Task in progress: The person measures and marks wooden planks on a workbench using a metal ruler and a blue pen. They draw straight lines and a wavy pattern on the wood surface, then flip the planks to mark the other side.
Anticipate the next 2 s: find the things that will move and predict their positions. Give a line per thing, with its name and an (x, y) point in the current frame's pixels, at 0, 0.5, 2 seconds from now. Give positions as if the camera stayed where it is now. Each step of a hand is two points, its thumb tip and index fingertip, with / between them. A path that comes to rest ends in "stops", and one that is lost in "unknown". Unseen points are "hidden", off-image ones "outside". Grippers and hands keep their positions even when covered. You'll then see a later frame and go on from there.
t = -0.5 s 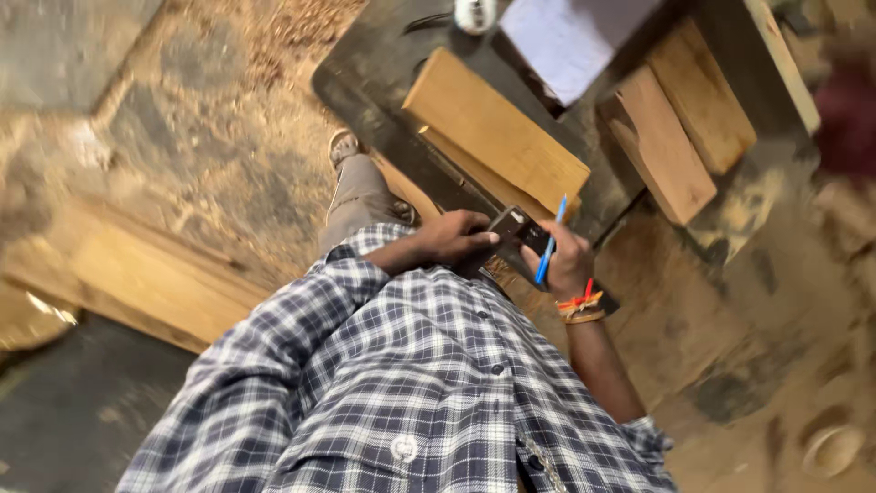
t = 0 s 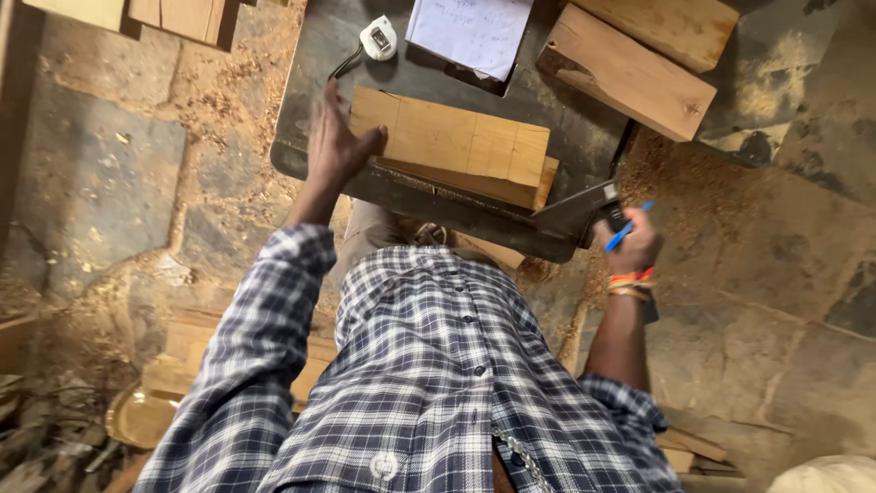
yellow wooden plank with pen marks: (450, 138) (474, 154) (475, 165)
dark metal try square: (606, 208) (588, 129) (588, 129)
blue pen: (628, 227) (638, 160) (479, 154)
left hand: (381, 129)/(341, 89) (408, 145)/(394, 118) (413, 144)/(388, 99)
right hand: (602, 219)/(620, 213) (629, 134)/(640, 121) (465, 137)/(464, 129)

